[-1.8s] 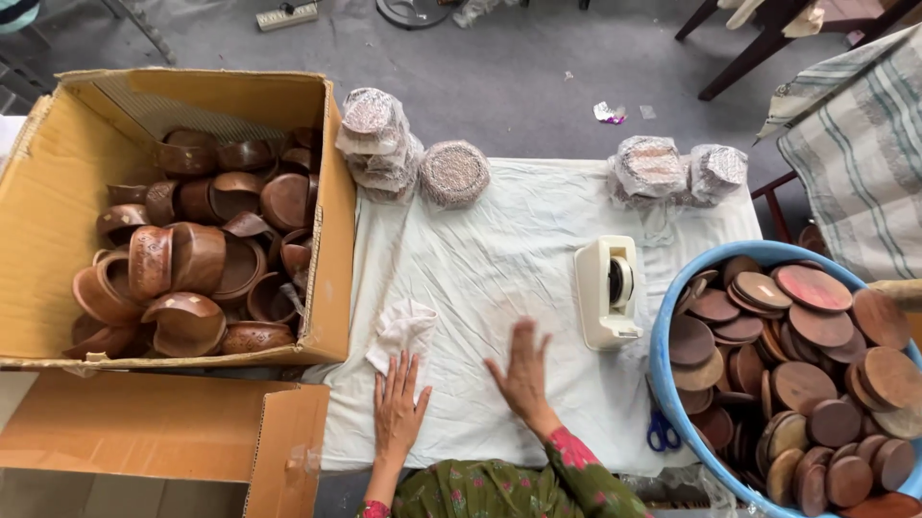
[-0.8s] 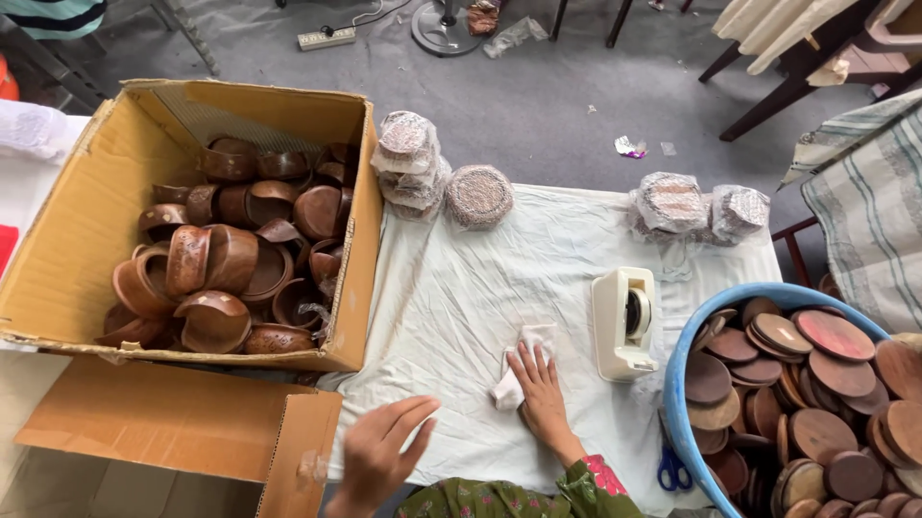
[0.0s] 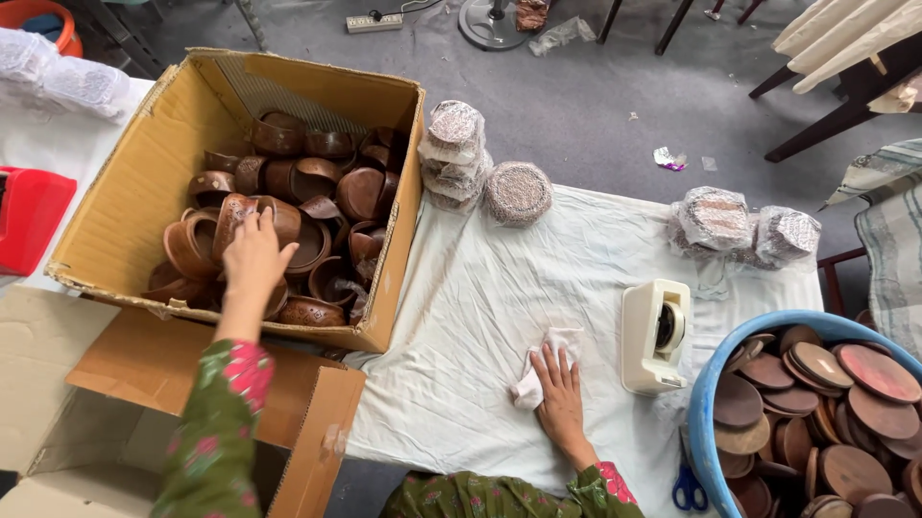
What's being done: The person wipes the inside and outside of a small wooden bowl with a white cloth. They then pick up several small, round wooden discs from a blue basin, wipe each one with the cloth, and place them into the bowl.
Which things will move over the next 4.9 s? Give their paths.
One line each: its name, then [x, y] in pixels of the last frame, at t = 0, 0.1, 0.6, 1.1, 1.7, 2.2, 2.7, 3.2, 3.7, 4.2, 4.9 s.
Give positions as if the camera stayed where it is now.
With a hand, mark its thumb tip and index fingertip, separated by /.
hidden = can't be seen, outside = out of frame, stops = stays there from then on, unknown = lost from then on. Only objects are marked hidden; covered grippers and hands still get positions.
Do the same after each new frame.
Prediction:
white cloth: [542, 368] [542, 369] [541, 366] [540, 366] [584, 371] [573, 357] [529, 333] [518, 349] [527, 335] [561, 343] [549, 366]
small wooden bowl: [281, 224] [280, 223] [249, 188] [466, 255] [537, 340] [536, 338] [528, 335] [535, 339] [531, 338] [534, 341] [539, 328]
left hand: [299, 245]/[270, 212] [303, 245]/[268, 200] [270, 208]/[228, 184] [429, 227]/[424, 199] [528, 304]/[528, 298] [540, 380]/[490, 318] [531, 371]/[497, 322] [539, 380]/[496, 320] [535, 378]/[495, 320] [541, 379]/[498, 322] [516, 343]/[516, 350]
right hand: [530, 388]/[534, 353] [531, 387]/[534, 352] [530, 386]/[534, 351] [531, 386]/[533, 351] [586, 379]/[611, 362] [571, 369]/[579, 351] [511, 357]/[514, 345] [531, 354]/[516, 341] [533, 338]/[532, 332] [575, 335]/[560, 334] [580, 359]/[562, 347]

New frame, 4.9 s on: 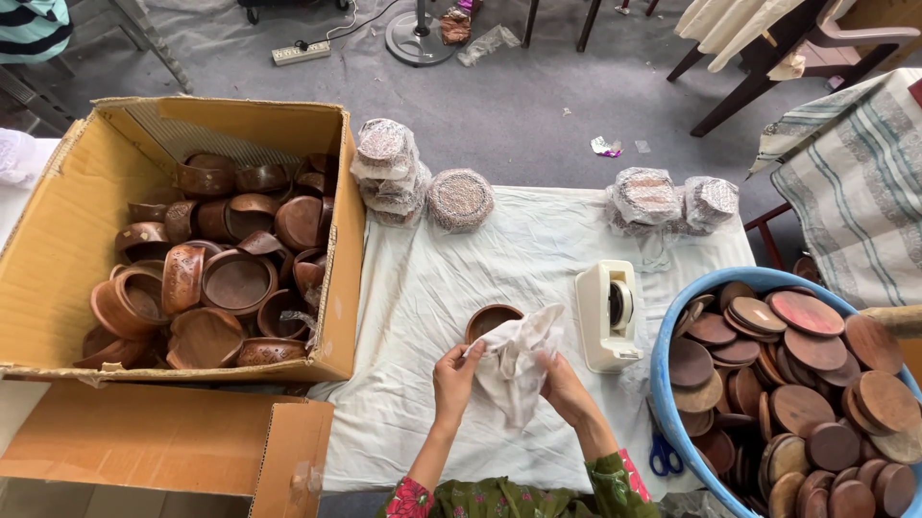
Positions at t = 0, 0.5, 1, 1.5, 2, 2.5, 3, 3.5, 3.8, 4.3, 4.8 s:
white cloth: [516, 363] [514, 360] [515, 380] [526, 391] [521, 389] [493, 387] [503, 404] [500, 391] [508, 419] [462, 417] [505, 393]
left hand: [480, 345]/[483, 352] [462, 349]/[467, 340] [491, 353]/[485, 340] [493, 352]/[480, 326] [456, 354]/[458, 343] [454, 351]/[457, 328] [488, 344]/[465, 319] [454, 342]/[432, 319] [519, 373]/[506, 327] [467, 334]/[447, 344] [494, 361]/[484, 364]
right hand: [544, 350]/[526, 342] [547, 365]/[547, 342] [529, 350]/[522, 335] [512, 350]/[504, 332] [561, 325]/[557, 321] [563, 333]/[548, 332] [517, 342]/[517, 330] [539, 337]/[533, 325] [504, 354]/[501, 341] [526, 401]/[527, 404] [510, 353]/[515, 360]

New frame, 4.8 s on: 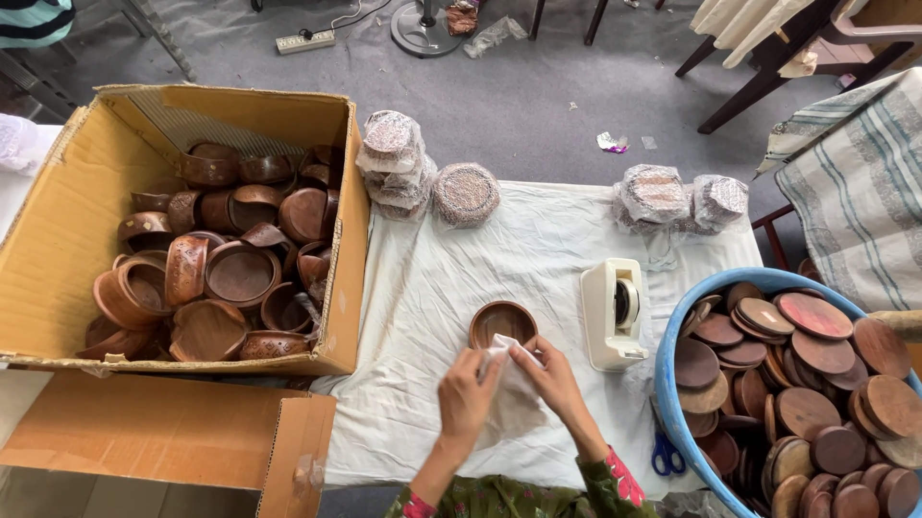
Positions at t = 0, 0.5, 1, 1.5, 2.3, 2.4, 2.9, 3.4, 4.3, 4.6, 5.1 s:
white cloth: [510, 391] [525, 390] [527, 399] [498, 384] [508, 346] [507, 346] [492, 341] [494, 331] [490, 341] [491, 334] [480, 345]
left hand: [500, 359]/[490, 362] [511, 384]/[470, 340] [516, 413]/[520, 389] [488, 385]/[488, 367] [484, 348]/[468, 317] [477, 351]/[458, 329] [515, 375]/[462, 321] [505, 367]/[466, 319] [511, 371]/[466, 322] [504, 367]/[465, 321] [507, 372]/[472, 328]
right hand: [515, 352]/[521, 359] [528, 359]/[523, 357] [539, 363]/[534, 354] [521, 411]/[519, 378] [528, 332]/[539, 298] [529, 336]/[531, 317] [496, 351]/[481, 340] [496, 340]/[500, 316] [491, 341]/[484, 329] [503, 333]/[506, 324] [479, 340]/[486, 349]

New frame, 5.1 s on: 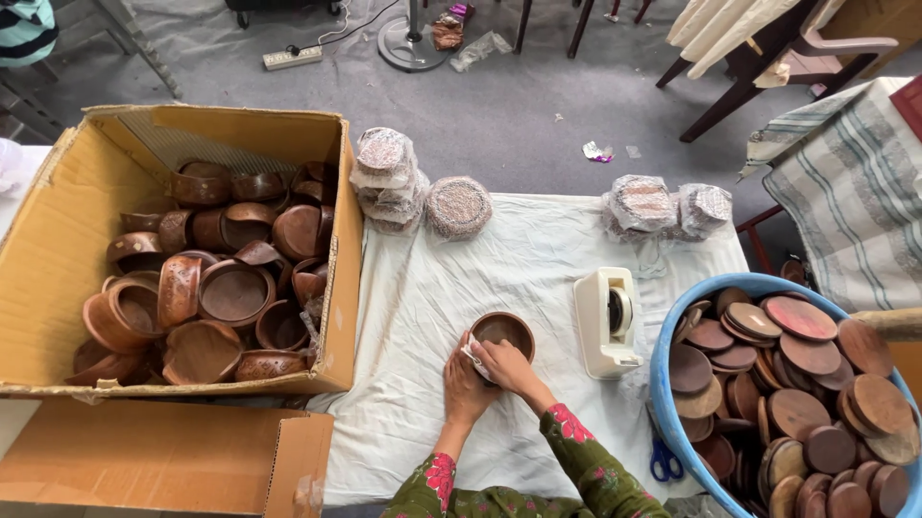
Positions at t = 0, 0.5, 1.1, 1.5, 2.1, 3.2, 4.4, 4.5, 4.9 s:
white cloth: [475, 355] [496, 377] [546, 332] [480, 358] [491, 346] [497, 362] [484, 366] [500, 361] [501, 365]
small wooden bowl: [501, 344] [506, 350] [510, 365] [494, 350] [497, 353] [496, 362] [489, 374] [483, 376] [500, 374]
left hand: [503, 382]/[467, 338] [505, 387]/[472, 334] [506, 347]/[491, 366] [475, 321]/[479, 340] [478, 323]/[482, 343] [472, 333]/[478, 348] [463, 345]/[476, 353] [452, 346]/[468, 359] [489, 331]/[481, 321]
right hand: [475, 350]/[482, 359] [497, 391]/[507, 375] [574, 314]/[545, 312] [490, 344]/[486, 325] [504, 331]/[502, 309] [481, 337]/[491, 354] [480, 342]/[487, 359] [500, 337]/[503, 358] [496, 343]/[503, 362]

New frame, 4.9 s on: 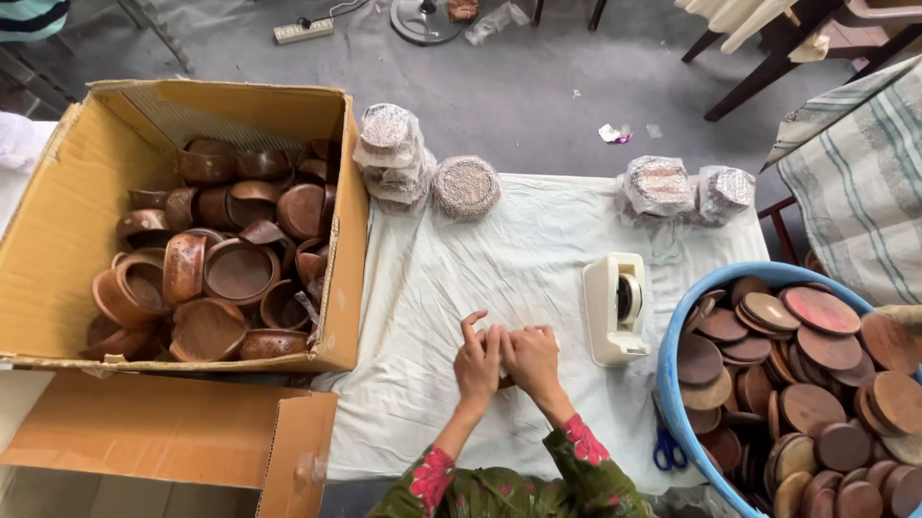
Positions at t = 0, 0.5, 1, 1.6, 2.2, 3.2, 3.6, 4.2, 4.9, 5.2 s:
white cloth: [504, 360] [516, 352] [499, 351] [519, 324] [464, 368] [568, 372] [505, 357] [500, 351] [493, 355] [506, 352]
small wooden bowl: [503, 370] [491, 364] [501, 366] [488, 343] [500, 353] [512, 341] [506, 351] stops
left hand: [492, 326]/[484, 315] [459, 326]/[470, 330] [485, 326]/[494, 335] [450, 335]/[466, 335] [457, 338]/[474, 326] [547, 362]/[524, 362] [513, 382]/[477, 337] [519, 394]/[475, 334] stops
right hand: [499, 337]/[507, 357] [514, 326]/[516, 353] [499, 327]/[506, 345] [539, 309]/[522, 310] [463, 350]/[465, 316] [582, 343]/[563, 342] [511, 347]/[535, 327] [507, 359]/[501, 347] [495, 355]/[484, 348] [510, 363]/[499, 342]

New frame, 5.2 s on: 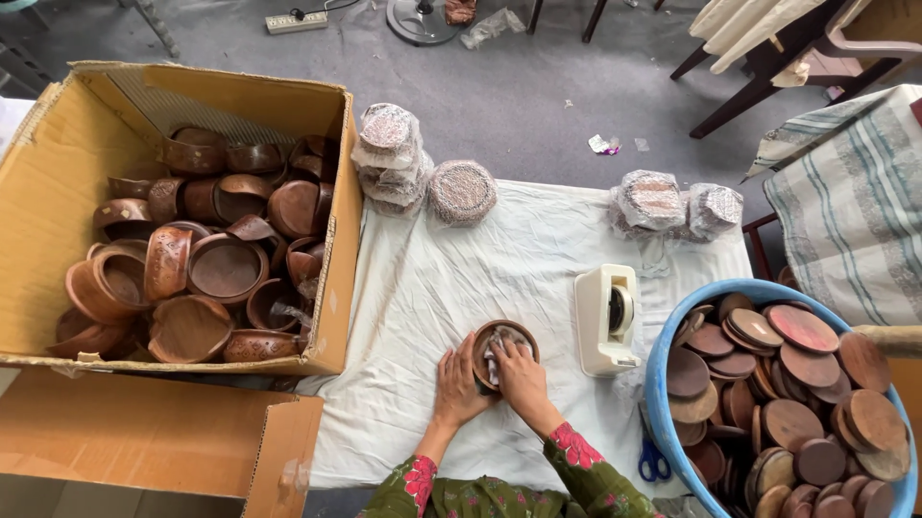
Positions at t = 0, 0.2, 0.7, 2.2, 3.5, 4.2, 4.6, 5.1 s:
white cloth: [498, 354] [501, 369] [483, 350] [490, 377] outside [647, 449] [523, 435] [472, 384]
reddish wooden disc: [801, 328] [801, 328] [801, 328] [801, 328] [793, 319] [562, 441] [532, 404] hidden
left hand: [505, 391]/[469, 334] [509, 392]/[469, 334] [506, 388]/[468, 334] [500, 379]/[465, 330] [792, 338]/[779, 318] [552, 456]/[540, 448] [488, 428]/[538, 406] [463, 391]/[495, 376]
right hand: [502, 364]/[492, 343] [506, 372]/[503, 362] [490, 357]/[478, 349] [496, 378]/[496, 373] outside [649, 465]/[661, 426] [523, 472]/[510, 432] [463, 419]/[468, 368]

